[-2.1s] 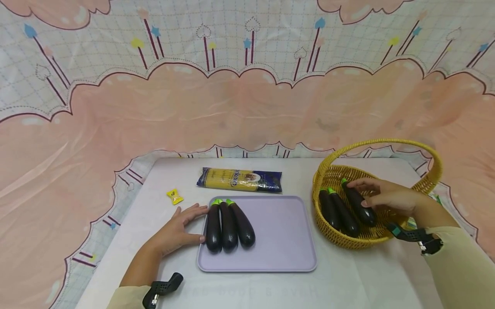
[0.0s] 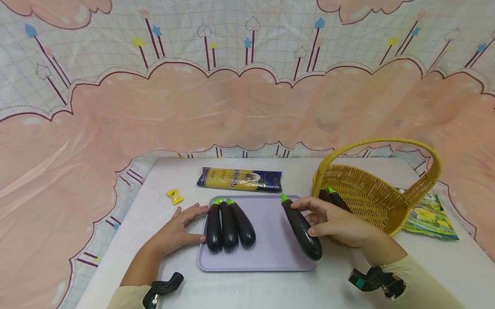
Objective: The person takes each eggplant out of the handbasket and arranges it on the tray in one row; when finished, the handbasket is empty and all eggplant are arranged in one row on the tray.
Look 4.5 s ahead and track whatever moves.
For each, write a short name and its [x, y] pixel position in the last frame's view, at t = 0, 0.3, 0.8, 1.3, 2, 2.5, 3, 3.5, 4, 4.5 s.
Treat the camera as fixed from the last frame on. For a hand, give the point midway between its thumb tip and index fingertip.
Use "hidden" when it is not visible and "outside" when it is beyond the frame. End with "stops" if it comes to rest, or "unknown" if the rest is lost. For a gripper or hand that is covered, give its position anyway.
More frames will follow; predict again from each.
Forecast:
dark purple eggplant: [302, 229] [285, 223] [266, 222] [261, 224] stops
right hand: [293, 219] [278, 213] [258, 213] [250, 216] [261, 210] [275, 213] [299, 210] [325, 206] [337, 198] [342, 196]

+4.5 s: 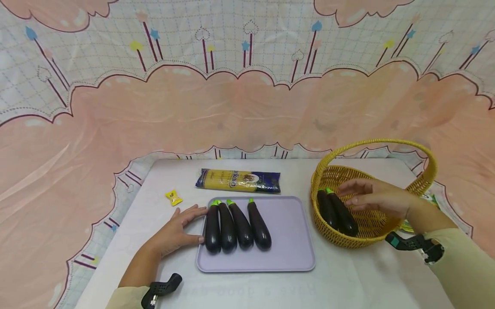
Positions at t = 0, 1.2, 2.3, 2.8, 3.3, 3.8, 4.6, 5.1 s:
dark purple eggplant: [343, 214] [343, 214] [343, 215] [344, 214] [346, 212] [348, 209] [357, 229] [345, 241]
right hand: [339, 196] [339, 198] [331, 204] [330, 205] [332, 202] [336, 199] [342, 215] [329, 227]

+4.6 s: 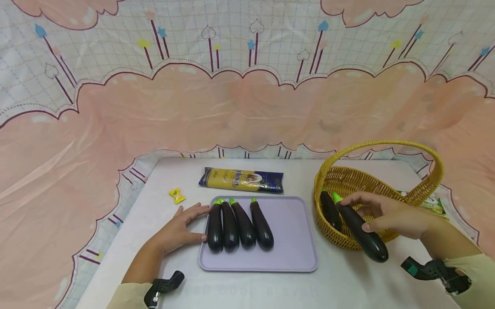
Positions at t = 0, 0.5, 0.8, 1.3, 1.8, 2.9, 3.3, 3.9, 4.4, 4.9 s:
dark purple eggplant: [361, 230] [348, 242] [334, 243] [301, 231] [285, 222] [278, 227] stops
right hand: [345, 216] [333, 228] [317, 228] [288, 217] [274, 212] [268, 214] [274, 212] [292, 216] [315, 211] [332, 200]

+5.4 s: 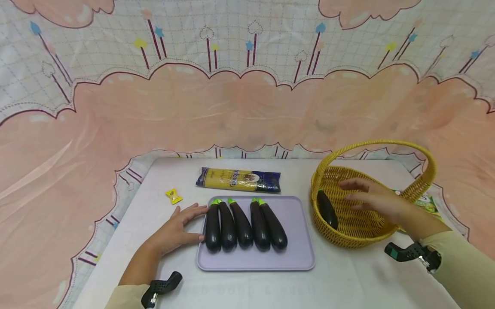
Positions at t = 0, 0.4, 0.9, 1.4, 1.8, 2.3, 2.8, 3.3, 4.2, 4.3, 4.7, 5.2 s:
dark purple eggplant: [327, 210] [327, 210] [327, 210] [327, 210] [328, 212] [329, 212] [328, 212] [333, 208] [350, 218] [349, 223] [337, 239] [310, 242]
right hand: [336, 189] [336, 189] [329, 195] [322, 202] [320, 203] [318, 202] [319, 202] [326, 198] [341, 207] [341, 210] [332, 223] [299, 221]

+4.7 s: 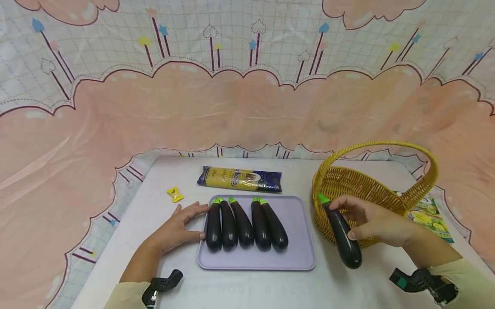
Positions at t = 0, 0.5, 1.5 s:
dark purple eggplant: [341, 233] [310, 232] hidden
right hand: [333, 223] [300, 221] unknown

